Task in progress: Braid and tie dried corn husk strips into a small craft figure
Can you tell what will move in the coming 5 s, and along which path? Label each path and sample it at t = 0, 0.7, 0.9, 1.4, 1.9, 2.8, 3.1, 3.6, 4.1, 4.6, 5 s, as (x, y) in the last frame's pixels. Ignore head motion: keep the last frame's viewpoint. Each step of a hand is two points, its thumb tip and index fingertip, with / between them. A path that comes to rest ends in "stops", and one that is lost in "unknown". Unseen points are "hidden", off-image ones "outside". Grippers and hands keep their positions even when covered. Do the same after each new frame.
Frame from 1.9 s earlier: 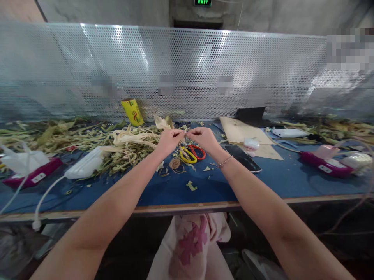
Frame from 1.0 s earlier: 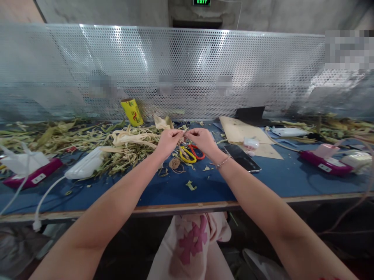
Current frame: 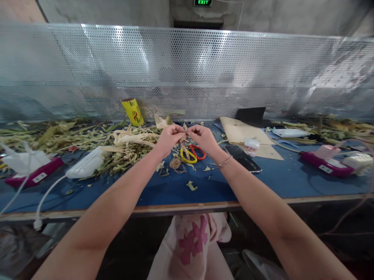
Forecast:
left hand: (186, 135)/(183, 133) (185, 134)/(183, 133) (185, 134)/(183, 133) (185, 135)/(184, 134) (187, 135)/(185, 131) (189, 131)/(187, 134) (187, 130)/(185, 132) (187, 133)/(183, 135) (189, 136)/(187, 139) (182, 127)/(180, 129) (192, 135)/(187, 136)

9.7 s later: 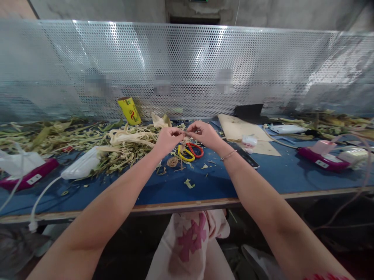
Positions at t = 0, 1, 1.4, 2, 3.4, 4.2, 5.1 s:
left hand: (184, 136)/(185, 137) (185, 136)/(184, 139) (185, 137)/(183, 139) (184, 137)/(184, 137) (183, 131)/(184, 131) (184, 132)/(184, 133) (183, 127)/(183, 131)

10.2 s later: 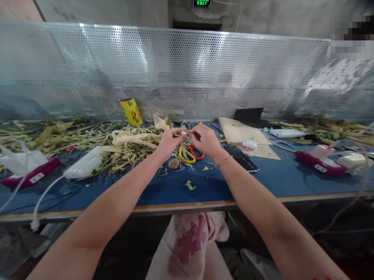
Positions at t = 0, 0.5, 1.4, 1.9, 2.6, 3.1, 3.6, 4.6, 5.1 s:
small braided corn husk figure: (185, 137) (185, 138) (182, 139) (183, 142) (188, 145) (184, 145) (182, 144) (178, 146) (181, 141)
left hand: (190, 136)/(188, 134) (189, 135)/(186, 134) (185, 123)/(182, 135) (185, 128)/(185, 132) (189, 134)/(185, 136) (187, 131)/(188, 131) (187, 128)/(184, 131) (181, 127)/(181, 131) (187, 134)/(183, 132)
right hand: (193, 135)/(192, 138) (193, 138)/(195, 140) (188, 139)/(191, 142) (189, 136)/(192, 139) (192, 139)/(194, 141) (191, 139)/(195, 141) (190, 138)/(193, 141) (186, 141)/(188, 144) (193, 133)/(193, 135)

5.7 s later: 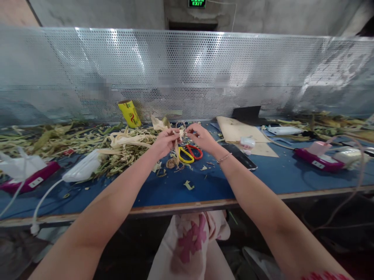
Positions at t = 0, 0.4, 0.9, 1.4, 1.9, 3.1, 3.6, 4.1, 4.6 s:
small braided corn husk figure: (179, 140) (177, 141) (177, 141) (175, 142) (178, 140) (178, 153) (179, 155) (178, 148) (176, 142)
left hand: (181, 135)/(179, 132) (181, 136)/(179, 133) (181, 136)/(179, 134) (181, 137)/(179, 136) (183, 139)/(184, 132) (179, 143)/(181, 142) (180, 145)/(180, 144) (184, 139)/(181, 134) (182, 133)/(181, 137)
right hand: (187, 134)/(185, 135) (187, 137)/(185, 138) (186, 138)/(186, 141) (187, 139)/(186, 142) (187, 139)/(187, 142) (184, 141)/(187, 140) (184, 143)/(186, 142) (185, 136)/(189, 138) (188, 135)/(186, 138)

